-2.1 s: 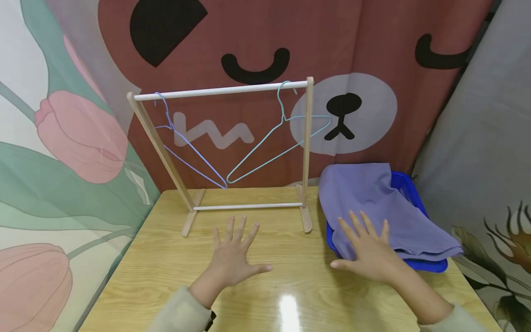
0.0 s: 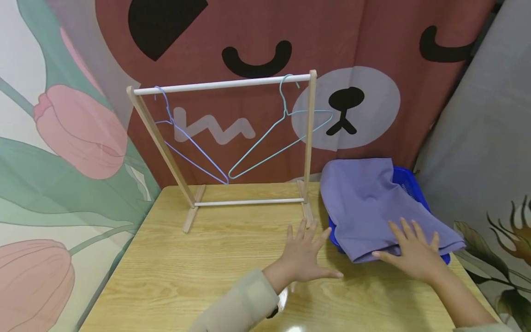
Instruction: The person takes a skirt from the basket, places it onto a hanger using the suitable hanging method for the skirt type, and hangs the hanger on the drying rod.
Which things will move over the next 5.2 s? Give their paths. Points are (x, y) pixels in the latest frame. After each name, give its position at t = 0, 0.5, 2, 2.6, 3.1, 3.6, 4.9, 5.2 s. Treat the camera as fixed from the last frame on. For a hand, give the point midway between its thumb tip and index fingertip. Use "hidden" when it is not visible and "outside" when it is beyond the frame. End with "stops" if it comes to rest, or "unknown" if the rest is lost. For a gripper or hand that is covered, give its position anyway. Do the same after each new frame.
purple skirt: (380, 207) (380, 207) (380, 207) (375, 209) (375, 209) (375, 209) (370, 202) (368, 202)
right hand: (386, 238) (393, 237) (417, 230) (428, 229) (439, 231) (446, 232) (438, 224) (435, 223)

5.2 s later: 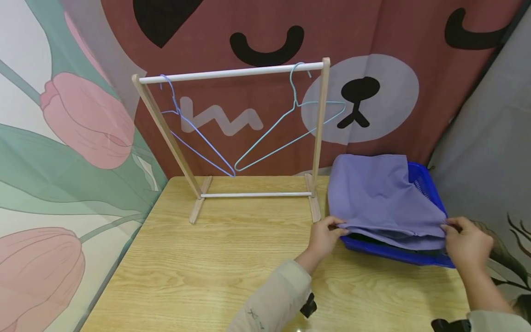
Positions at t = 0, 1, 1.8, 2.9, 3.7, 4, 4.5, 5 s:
purple skirt: (381, 200) (376, 198) (371, 197) (365, 198) (358, 199) (353, 201) (350, 201) (345, 201)
left hand: (350, 228) (337, 220) (327, 217) (315, 213) (306, 207) (300, 206) (293, 205) (286, 203)
right hand: (451, 223) (441, 218) (428, 214) (417, 210) (409, 209) (402, 209) (395, 209) (385, 210)

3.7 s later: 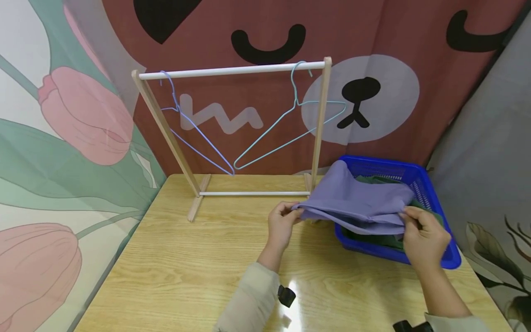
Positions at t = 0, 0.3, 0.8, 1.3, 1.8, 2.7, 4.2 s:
purple skirt: (357, 199) (353, 201) (349, 201) (344, 201) (340, 201) (333, 202) (326, 213)
left hand: (305, 207) (299, 206) (292, 204) (285, 202) (275, 198) (258, 196) (248, 207)
right hand: (408, 209) (401, 210) (394, 210) (384, 210) (373, 205) (351, 210) (329, 224)

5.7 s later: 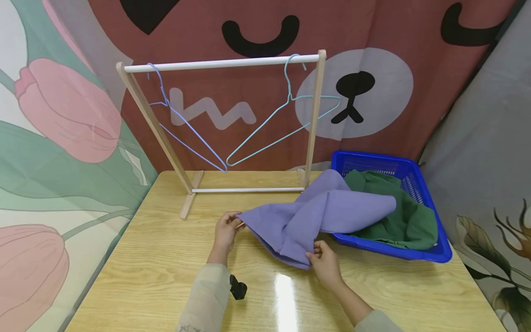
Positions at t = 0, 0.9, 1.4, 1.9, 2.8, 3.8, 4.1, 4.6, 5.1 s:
purple skirt: (315, 214) (314, 215) (314, 216) (314, 215) (313, 214) (310, 216) (307, 217) (303, 219) (300, 220)
left hand: (244, 216) (241, 225) (245, 230) (264, 245) (262, 237) (251, 225) (247, 223) (243, 222) (232, 215)
right hand: (311, 251) (308, 254) (315, 236) (318, 226) (318, 223) (355, 214) (362, 215) (371, 213) (372, 206)

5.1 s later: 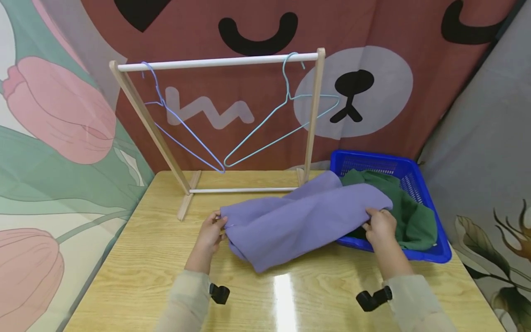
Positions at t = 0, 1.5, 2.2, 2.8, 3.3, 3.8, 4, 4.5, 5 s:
purple skirt: (299, 221) (274, 243) (276, 249) (278, 251) stops
left hand: (230, 216) (219, 230) (215, 230) (218, 253) (215, 239) unknown
right hand: (371, 206) (338, 271) (355, 286) (352, 271) (343, 252) (339, 251) (324, 258) (275, 279) (249, 291)

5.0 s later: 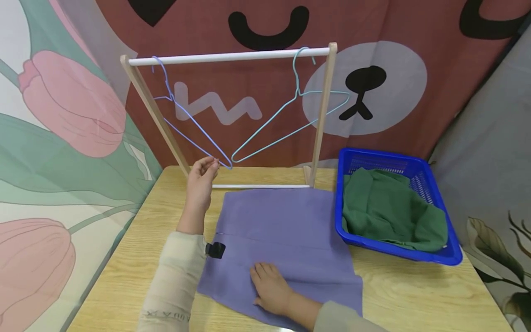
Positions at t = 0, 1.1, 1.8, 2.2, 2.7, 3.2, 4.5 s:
purple skirt: (283, 252) (283, 250) (284, 248) (283, 247) (285, 245) (286, 242) (287, 238)
lavender wire hanger: (187, 125) (190, 122) (187, 111) (187, 114) (192, 132) (202, 181) (211, 211)
left hand: (217, 161) (218, 143) (210, 139) (209, 151) (207, 180) (208, 221) (210, 253)
right hand: (255, 287) (255, 276) (257, 274) (259, 269) (263, 259) (262, 252) (269, 253)

